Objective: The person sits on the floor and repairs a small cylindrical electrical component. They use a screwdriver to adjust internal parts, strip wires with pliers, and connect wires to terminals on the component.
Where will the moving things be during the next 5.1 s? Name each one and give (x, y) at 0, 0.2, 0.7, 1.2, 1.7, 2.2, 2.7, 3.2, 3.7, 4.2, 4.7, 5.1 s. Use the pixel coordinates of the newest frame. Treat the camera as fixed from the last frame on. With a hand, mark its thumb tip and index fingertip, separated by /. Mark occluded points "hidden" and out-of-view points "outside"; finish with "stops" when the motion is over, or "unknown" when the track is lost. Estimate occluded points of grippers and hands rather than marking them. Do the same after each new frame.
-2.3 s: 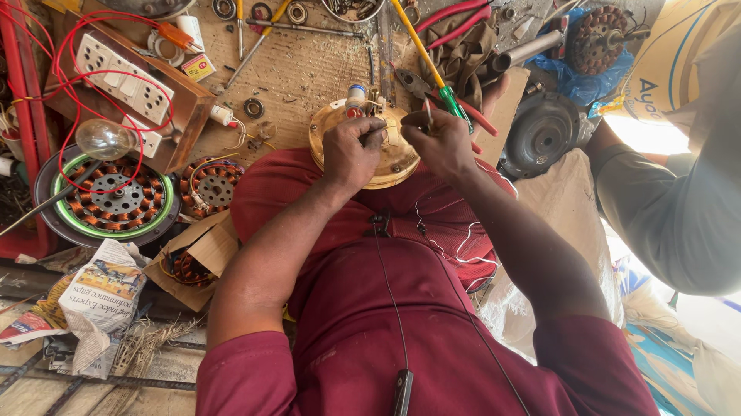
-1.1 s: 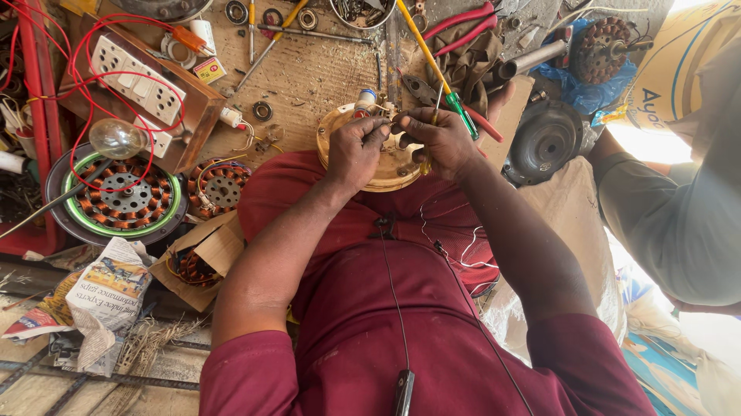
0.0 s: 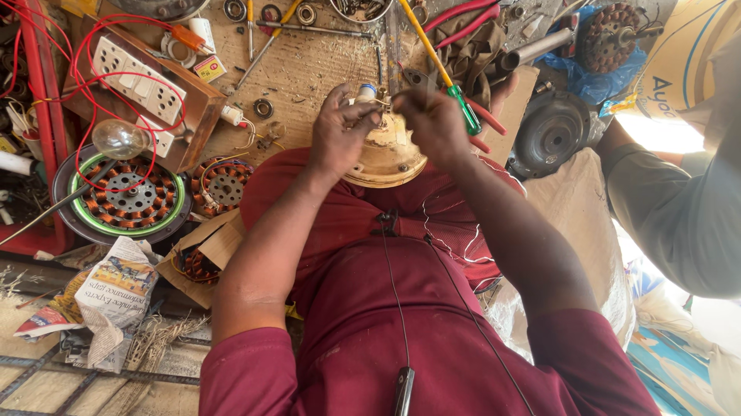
small yellow-handled screwdriver: (420, 106) (418, 105) (424, 95) (427, 136) (417, 131) (415, 130) (417, 127) (425, 124) (420, 127) (415, 127) (423, 129) (422, 126)
left hand: (379, 121)/(380, 111) (370, 116)/(373, 108) (380, 137)/(378, 125) (374, 119)/(370, 124) (373, 118)/(369, 125) (376, 117)/(372, 123) (377, 118)/(372, 125) (378, 116)/(373, 124) (379, 116)/(375, 122) stops
right hand: (400, 105)/(398, 103) (394, 110)/(398, 80) (399, 101)/(409, 78) (429, 146)/(431, 129) (427, 141)/(428, 130) (426, 136)/(426, 129) (422, 124)/(427, 139) (422, 122)/(430, 117) (419, 132)/(427, 132) (415, 125)/(424, 130) (420, 127)/(425, 119) (418, 133)/(425, 122)

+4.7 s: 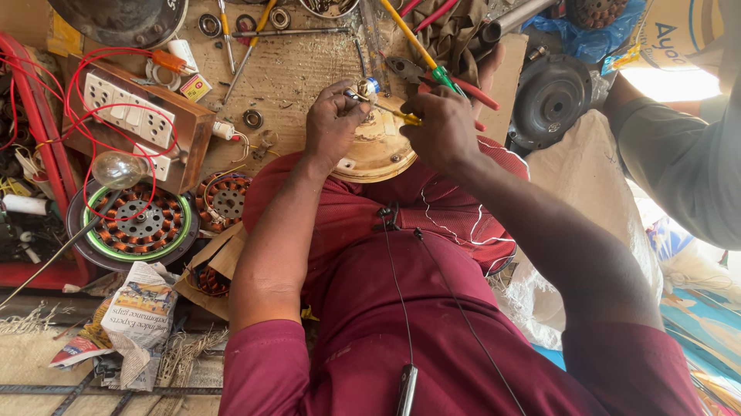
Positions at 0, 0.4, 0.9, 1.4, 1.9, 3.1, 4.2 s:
small yellow-handled screwdriver: (406, 118) (406, 115) (396, 117) (398, 118) (399, 122) (402, 110) (379, 74)
left hand: (368, 108)/(365, 114) (367, 108)/(363, 115) (367, 108)/(363, 117) (367, 106)/(362, 118) (367, 105)/(363, 118) (368, 101)/(361, 105) (356, 118)/(344, 108)
right hand: (402, 117)/(407, 107) (402, 123)/(408, 111) (402, 117)/(411, 123) (402, 127)/(405, 119) (398, 130)/(399, 116) (407, 116)/(413, 107) (357, 94)/(381, 81)

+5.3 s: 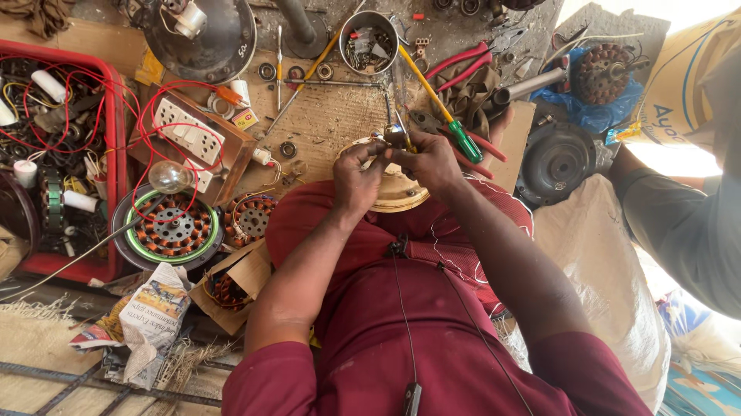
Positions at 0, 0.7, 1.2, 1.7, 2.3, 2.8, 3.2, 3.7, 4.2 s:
small yellow-handled screwdriver: (406, 135) (418, 139) (443, 124) (425, 143) (420, 138) (428, 142) (423, 139) (437, 139) (426, 165)
left hand: (389, 152)/(386, 146) (399, 150)/(393, 147) (402, 152)/(396, 148) (400, 152)/(396, 148) (404, 157)/(401, 152) (396, 157)/(394, 150) (395, 157)/(395, 151) (392, 162)/(386, 151) (384, 159)/(383, 156)
right hand: (387, 154)/(385, 142) (393, 147)/(400, 147) (418, 134)/(422, 134) (413, 154)/(415, 145) (408, 148)/(416, 146) (412, 142)/(407, 145) (406, 145)/(405, 148) (422, 140)/(423, 137) (432, 172)/(434, 161)

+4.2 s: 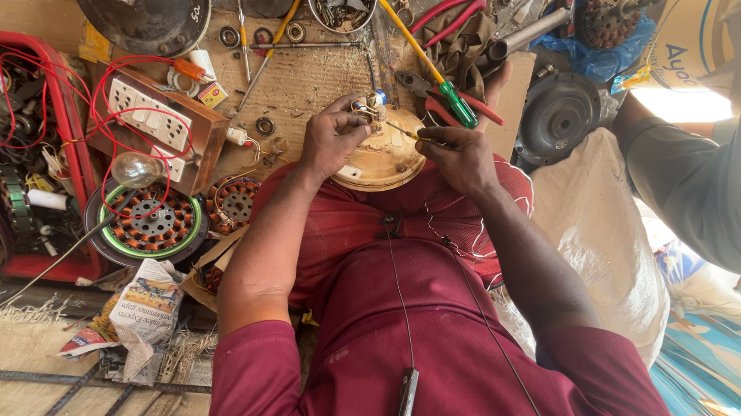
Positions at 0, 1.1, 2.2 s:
right hand: (421, 145)/(423, 131) (411, 133)/(417, 138) (404, 144)/(413, 131)

